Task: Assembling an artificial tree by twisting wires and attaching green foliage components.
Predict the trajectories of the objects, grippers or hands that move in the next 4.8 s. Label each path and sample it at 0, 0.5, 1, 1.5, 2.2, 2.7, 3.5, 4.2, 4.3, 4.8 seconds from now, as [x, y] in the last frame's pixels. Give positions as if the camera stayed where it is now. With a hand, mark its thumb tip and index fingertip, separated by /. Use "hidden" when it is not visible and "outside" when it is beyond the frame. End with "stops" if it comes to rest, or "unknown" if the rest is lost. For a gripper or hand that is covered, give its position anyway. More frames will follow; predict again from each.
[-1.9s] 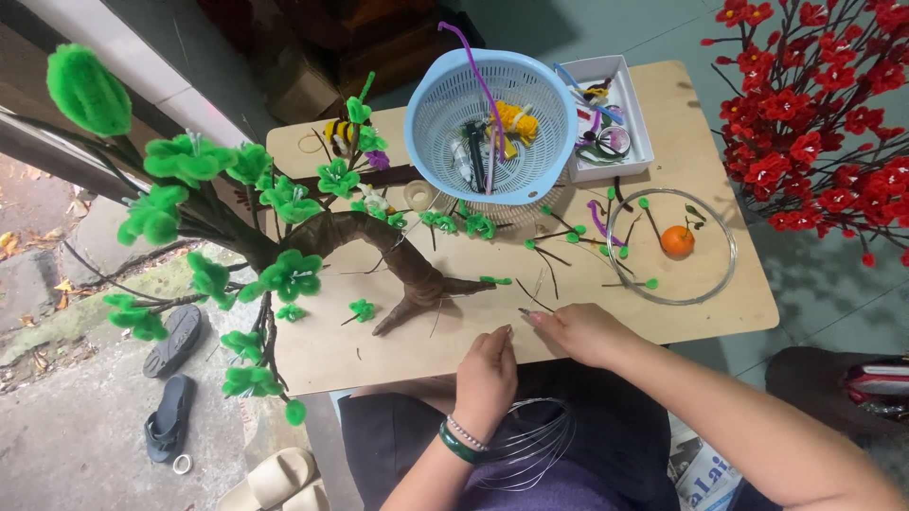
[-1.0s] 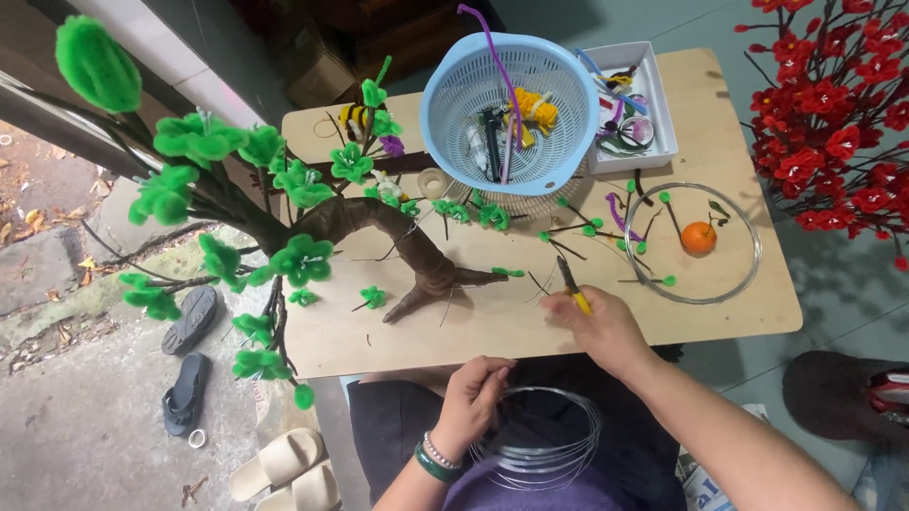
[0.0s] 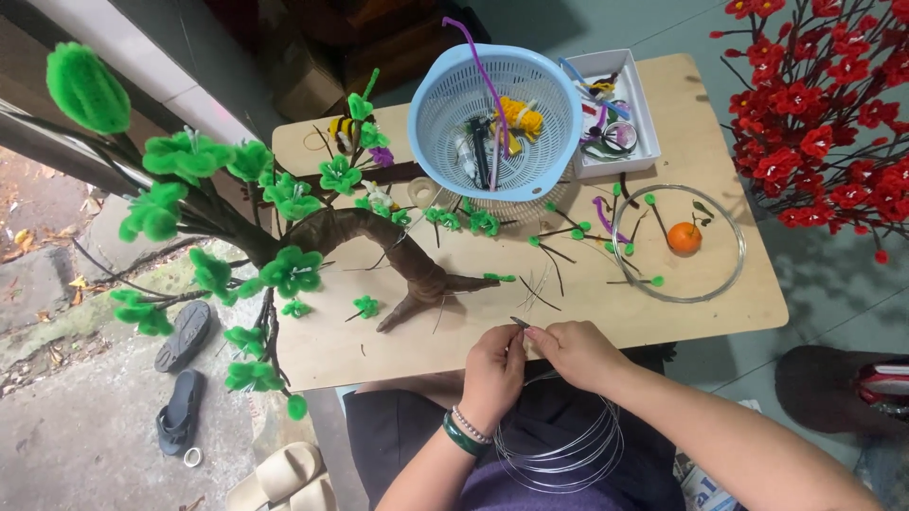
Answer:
yellow-handled wire cutters: [530, 331] [544, 337] [532, 326] [539, 333] [561, 350] hidden hidden [671, 401] [671, 401] hidden
loose coil of silver wire: [558, 433] [555, 431] [556, 433] [556, 432] [554, 443] [573, 421] [762, 439] [737, 403] [733, 399] [717, 376]
left hand: [519, 338]/[525, 335] [519, 342]/[527, 335] [518, 338]/[526, 329] [523, 340]/[528, 351] [536, 394]/[537, 383] [557, 487]/[544, 481] [714, 454]/[737, 448] [504, 419]/[508, 406] [505, 411]/[506, 413] [520, 413]/[529, 397]
right hand: [530, 328]/[559, 360] [540, 323]/[551, 361] [536, 321]/[563, 352] [538, 330]/[566, 361] [538, 375]/[548, 376] [680, 387]/[675, 399] [766, 452]/[765, 437] [770, 396]/[809, 403] [754, 396]/[782, 390] [535, 414]/[523, 366]

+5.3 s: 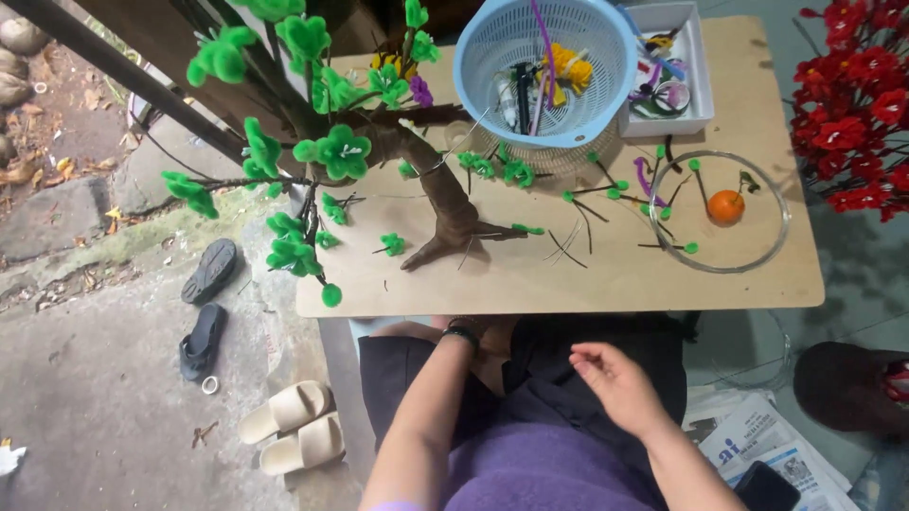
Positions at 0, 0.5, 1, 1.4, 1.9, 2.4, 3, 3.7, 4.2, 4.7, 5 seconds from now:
left hand: [476, 333]/[475, 329] [483, 356]/[480, 354] [479, 378]/[484, 379] [484, 441]/[481, 446] [452, 389]/[443, 393] [456, 390]/[444, 390] [445, 341]/[443, 349] [459, 346]/[489, 315] [567, 386]/[565, 321] [550, 251]/[548, 253] [548, 249]/[544, 256]
right hand: [581, 366]/[573, 350] [528, 367]/[519, 357] [494, 384]/[490, 358] [516, 419]/[524, 419] [535, 394]/[545, 396] [534, 379]/[541, 384] [560, 381]/[559, 379] [555, 380]/[560, 350] [576, 331]/[572, 324] [622, 340]/[611, 335] [623, 340]/[612, 336]

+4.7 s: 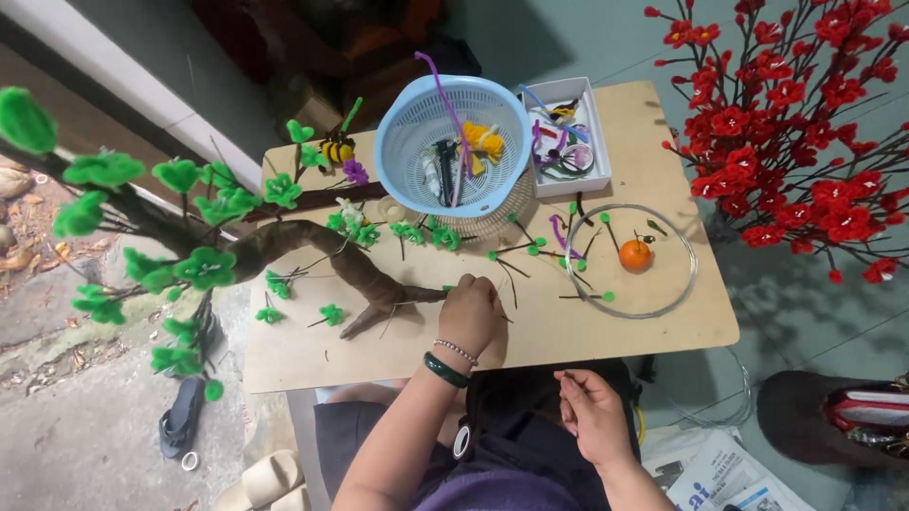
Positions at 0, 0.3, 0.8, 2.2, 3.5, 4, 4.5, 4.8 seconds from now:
short wire stem: [487, 297] [488, 293] [491, 287] [480, 380] [482, 422] [486, 374] [486, 415] [496, 404]
left hand: [491, 299]/[489, 301] [491, 296]/[488, 304] [483, 298]/[479, 299] [471, 384]/[482, 381] [481, 425]/[490, 438] [471, 376]/[482, 377] [500, 433]/[502, 433] [497, 439]/[504, 394]
right hand: [565, 381]/[556, 377] [566, 382]/[558, 378] [568, 385]/[560, 378] [497, 399]/[493, 363] [497, 414]/[495, 417] [501, 370]/[510, 387] [497, 426]/[489, 418] [504, 403]/[507, 402]

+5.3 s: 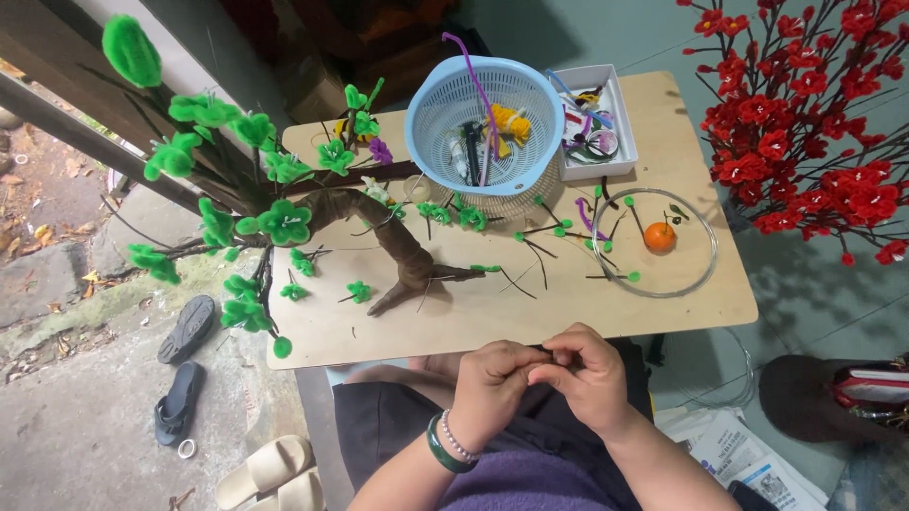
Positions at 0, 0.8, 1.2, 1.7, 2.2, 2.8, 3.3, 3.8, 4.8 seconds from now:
short wire stem: [540, 351] [524, 339] [521, 348] [526, 347] [544, 350] [510, 350] [508, 376] [517, 371] [519, 367]
left hand: [540, 363]/[546, 361] [513, 336]/[522, 336] [522, 351]/[526, 359] [530, 358]/[525, 354] [522, 370]/[501, 349] [532, 352]/[528, 360] [540, 380]/[540, 377] [528, 370]/[525, 366] [534, 373]/[531, 362]
right hand: [534, 374]/[546, 351] [534, 347]/[534, 341] [530, 349]/[514, 332] [536, 338]/[534, 341] [552, 333]/[555, 339] [560, 355]/[539, 324] [551, 363]/[536, 364] [543, 351]/[537, 359] [545, 364]/[530, 354]

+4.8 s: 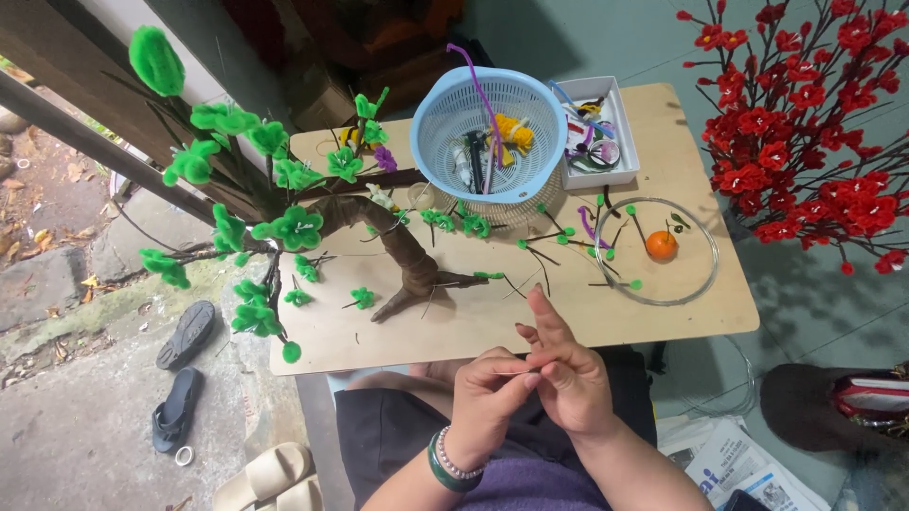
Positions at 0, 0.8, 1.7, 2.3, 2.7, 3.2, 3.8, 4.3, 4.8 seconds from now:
short wire stem: [523, 372] [531, 363] [537, 368] [539, 367] [539, 367] [539, 362] [537, 339] [535, 348] [537, 360]
left hand: [537, 378]/[535, 367] [538, 377]/[532, 363] [539, 378]/[533, 370] [542, 379]/[535, 371] [545, 384]/[534, 368] [526, 370]/[527, 367] [525, 360]/[524, 359] [527, 364]/[527, 363] [526, 371]/[524, 366]
right hand: [549, 369]/[534, 359] [555, 352]/[542, 351] [567, 348]/[562, 360] [547, 357]/[542, 361] [548, 363]/[542, 362] [558, 369]/[534, 324] [570, 332]/[548, 343] [544, 332]/[535, 330] [557, 367]/[522, 344]

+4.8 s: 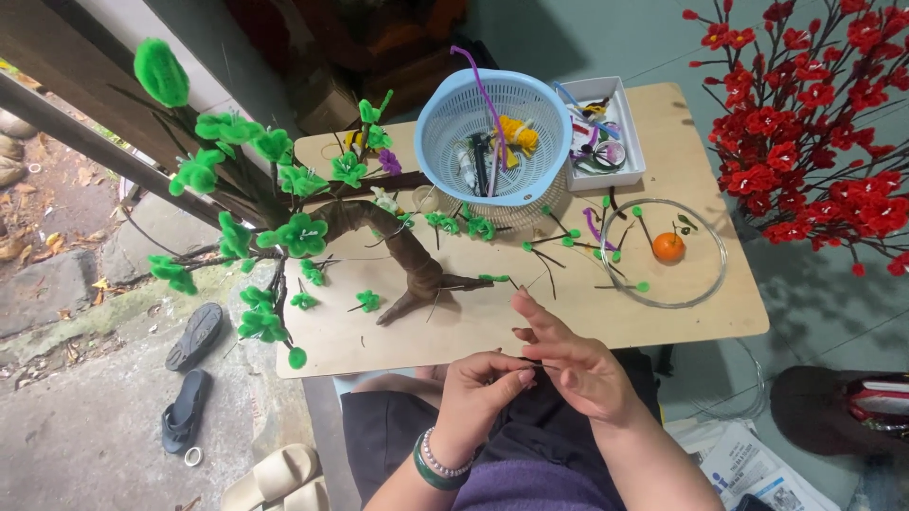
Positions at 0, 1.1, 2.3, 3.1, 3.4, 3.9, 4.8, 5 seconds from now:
short wire stem: [543, 365] [557, 351] [548, 353] [549, 348] [541, 359] [527, 339] [517, 330] [508, 326]
left hand: [531, 375]/[530, 370] [536, 380]/[536, 380] [533, 376]/[531, 373] [537, 379]/[535, 376] [535, 373]/[532, 381] [527, 369]/[525, 370] [523, 351]/[520, 360] [522, 360]/[523, 370]
right hand: [563, 372]/[527, 349] [544, 360]/[545, 367] [542, 355]/[532, 356] [536, 360]/[537, 368] [539, 363]/[524, 346] [539, 364]/[525, 340] [544, 421]/[537, 405] [594, 427]/[608, 405]

